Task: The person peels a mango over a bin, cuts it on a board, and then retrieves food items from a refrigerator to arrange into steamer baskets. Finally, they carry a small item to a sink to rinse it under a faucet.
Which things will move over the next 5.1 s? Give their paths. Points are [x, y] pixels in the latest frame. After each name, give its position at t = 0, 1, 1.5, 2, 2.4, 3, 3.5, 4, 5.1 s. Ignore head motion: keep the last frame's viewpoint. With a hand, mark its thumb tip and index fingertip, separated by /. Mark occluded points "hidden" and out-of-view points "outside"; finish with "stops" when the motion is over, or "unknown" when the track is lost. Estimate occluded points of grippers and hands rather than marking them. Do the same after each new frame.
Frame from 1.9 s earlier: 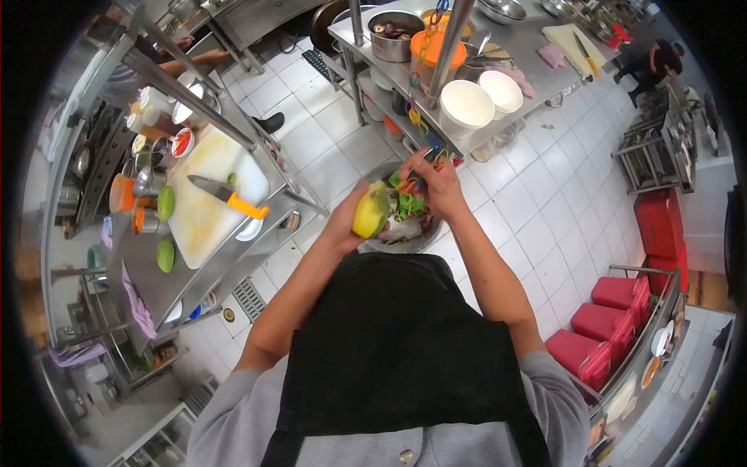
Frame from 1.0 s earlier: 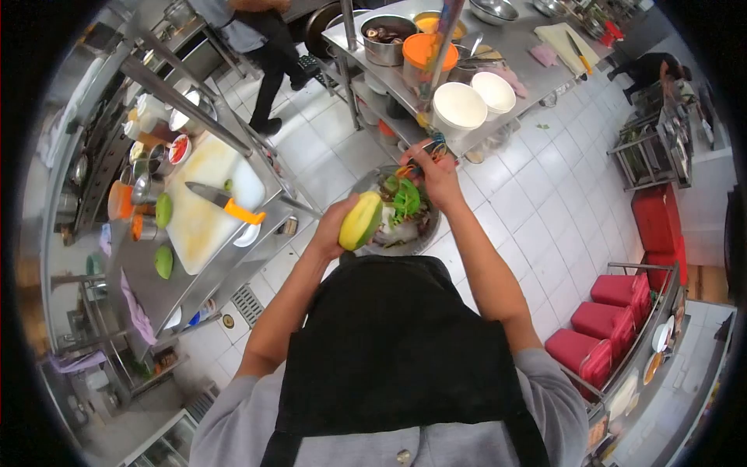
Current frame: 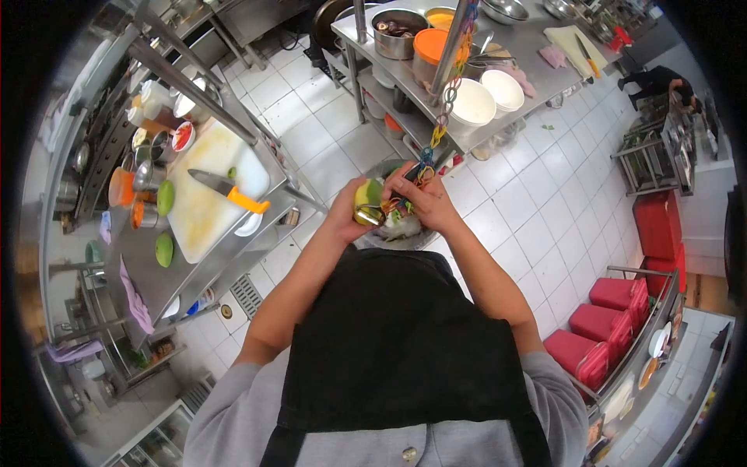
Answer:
yellow-fleshed mango: [368, 201] [379, 207] [370, 196] [374, 202] [365, 209] [375, 207] [331, 217] [195, 216] [191, 217]
peelers on a colorful chain: [393, 198] [429, 169] [424, 181] [412, 186] [435, 158] [424, 165] [443, 176] [430, 181] hidden
left hand: [362, 177]/[378, 184] [374, 180]/[395, 193] [359, 171]/[385, 179] [363, 176]/[387, 185] [360, 178]/[386, 193] [367, 180]/[389, 191] [318, 198]/[339, 197] [208, 210]/[189, 219] [160, 199]/[149, 196]
right hand: [397, 178]/[395, 187] [436, 146]/[432, 152] [429, 158]/[425, 166] [406, 172]/[404, 180] [439, 137]/[436, 145] [430, 144]/[427, 152] [441, 161]/[437, 170] [424, 180]/[429, 185] [254, 206]/[251, 181]

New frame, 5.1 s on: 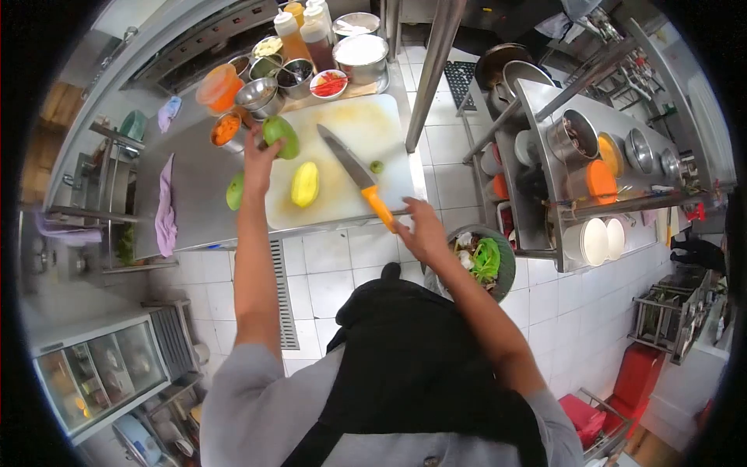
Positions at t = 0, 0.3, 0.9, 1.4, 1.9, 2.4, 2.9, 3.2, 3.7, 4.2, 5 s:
large green mango: [280, 137] [327, 195] [341, 193] [355, 191] [356, 191] [349, 184] [331, 209] [333, 236] [434, 278] [478, 281] [474, 323]
orange-handled chef's knife: [360, 179] [360, 169] [401, 206] [394, 211] [391, 216] [375, 196] [375, 163] [378, 172] stops
peelers on a colorful chain: hidden hidden hidden hidden [544, 241] [544, 241] [544, 241] [559, 226] [574, 211] [555, 297] [561, 352]
left hand: [282, 142]/[265, 126] [332, 203]/[312, 184] [354, 204]/[334, 175] [364, 205]/[347, 184] [362, 206]/[347, 185] [357, 197]/[341, 177] [345, 220]/[326, 191] [295, 222]/[327, 203] [409, 248]/[443, 255] [479, 240]/[493, 257] [501, 310]/[491, 322]
right hand: [397, 224]/[407, 198] [377, 214]/[380, 188] [425, 246]/[429, 232] [420, 257]/[425, 244] [415, 257]/[420, 248] [399, 237]/[402, 225] [393, 194]/[397, 183] [427, 212]/[430, 211] [554, 192]/[551, 195] [533, 269]/[516, 278] [506, 286]/[486, 293]

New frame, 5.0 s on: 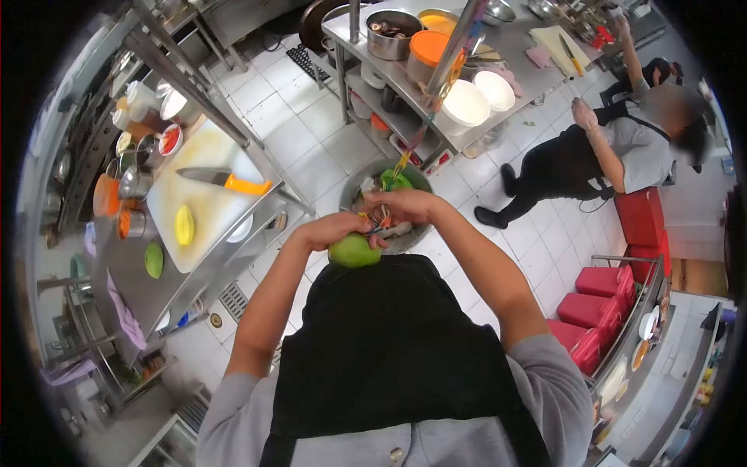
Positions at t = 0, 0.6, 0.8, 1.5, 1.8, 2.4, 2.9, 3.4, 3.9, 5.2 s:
large green mango: [354, 251] [347, 261] [358, 258] [356, 256] [358, 254] [353, 261] [338, 236] [343, 229] [337, 222] [366, 229]
peelers on a colorful chain: [379, 219] [351, 222] [349, 226] [358, 233] [368, 231] [368, 237] [341, 237] [329, 229] [390, 183] [436, 178]
left hand: [372, 223]/[376, 241] [356, 232]/[371, 238] [363, 226]/[378, 233] [367, 235]/[374, 243] [368, 226]/[374, 235] [373, 249]/[374, 255] [327, 217]/[344, 219] [331, 210]/[351, 212] [327, 203]/[352, 205] [359, 204]/[382, 209]
right hand: [369, 198]/[363, 218] [366, 205]/[352, 203] [365, 208]/[350, 208] [367, 208]/[383, 221] [381, 216]/[396, 227] [369, 199]/[371, 205] [373, 201]/[371, 207] [362, 191]/[364, 197] [413, 155]/[410, 161] [429, 155]/[428, 163]

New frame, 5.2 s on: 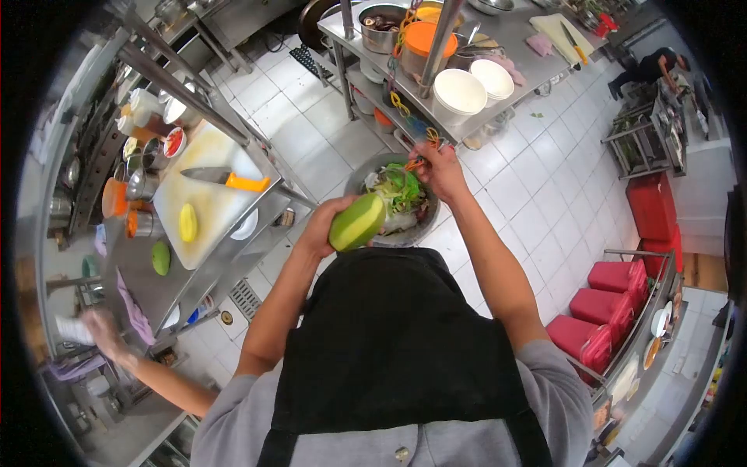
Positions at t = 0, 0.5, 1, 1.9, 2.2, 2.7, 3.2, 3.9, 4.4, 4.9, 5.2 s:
large green mango: [357, 222] [367, 205] [376, 208] [364, 216] [366, 215] [355, 207] [365, 205] [366, 209] [357, 204] [361, 201] [357, 207]
peelers on a colorful chain: [414, 165] [409, 183] [399, 198] [431, 156] [410, 174] [425, 161] [389, 197] [399, 179] [424, 156] [386, 194] [408, 159]
left hand: [349, 197]/[374, 202] [354, 180]/[377, 187] [366, 181]/[385, 188] [359, 189]/[381, 195] [355, 187]/[378, 191] [342, 181]/[368, 185] [356, 178]/[376, 187] [354, 178]/[377, 192] [339, 174]/[371, 184] [353, 175]/[373, 181] [350, 177]/[374, 190]
right hand: [421, 145]/[420, 153] [422, 160]/[418, 168] [409, 171]/[406, 177] [439, 139]/[437, 144] [419, 150]/[418, 156] [433, 144]/[432, 149] [395, 172]/[394, 178] [407, 157]/[406, 159] [430, 141]/[430, 146] [390, 171]/[388, 177] [415, 140]/[413, 146]

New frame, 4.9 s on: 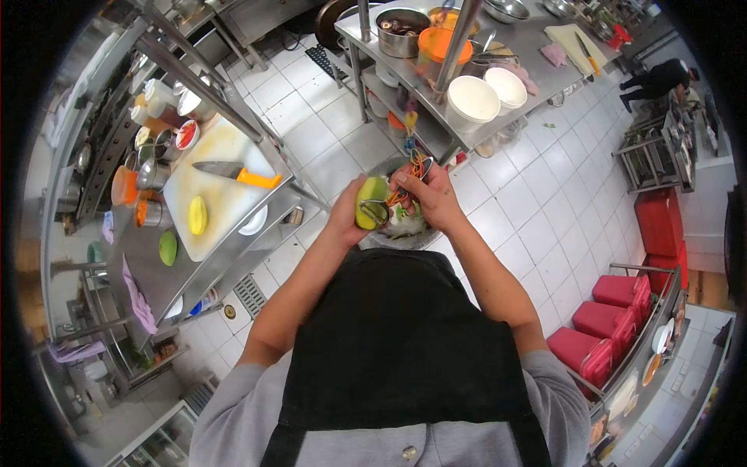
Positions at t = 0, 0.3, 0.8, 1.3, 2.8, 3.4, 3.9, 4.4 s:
peelers on a colorful chain: [396, 197] [420, 164] [406, 178] [438, 155] [435, 163] [428, 177] [404, 195] [417, 180]
right hand: [401, 175]/[399, 180] [427, 145]/[425, 151] [418, 155]/[413, 162] [447, 136]/[445, 141] [441, 149]/[438, 155] [442, 159]/[438, 165] [412, 173]/[409, 179] [424, 158]/[423, 164]

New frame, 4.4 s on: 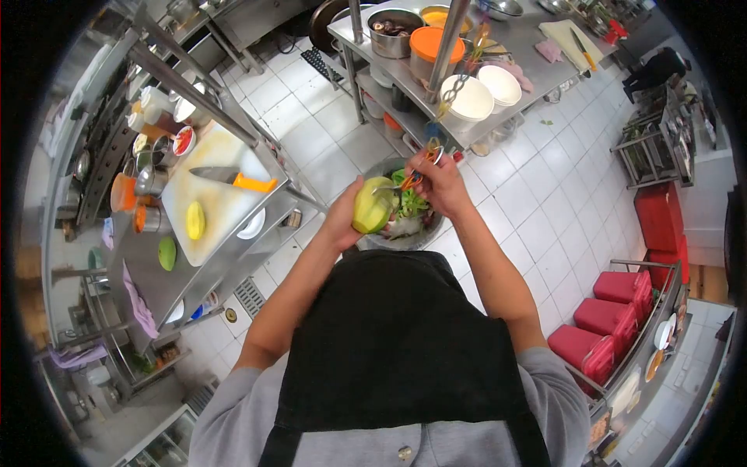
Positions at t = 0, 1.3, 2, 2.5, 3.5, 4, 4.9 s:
large green mango: [373, 205] [367, 196] [367, 204] [368, 208] [366, 201] [365, 218] [364, 212]
peelers on a colorful chain: [409, 181] [390, 195] [400, 178] [398, 187] [391, 197] [421, 163] [429, 165]
left hand: [359, 177]/[388, 187] [355, 172]/[371, 178] [353, 176]/[377, 183] [354, 179]/[380, 191] [357, 173]/[369, 181] [360, 190]/[375, 201] [355, 187]/[379, 197]
right hand: [416, 159]/[415, 165] [396, 171]/[395, 177] [403, 157]/[402, 164] [403, 163]/[403, 169] [399, 174]/[397, 181] [423, 146]/[421, 153] [436, 148]/[434, 153]

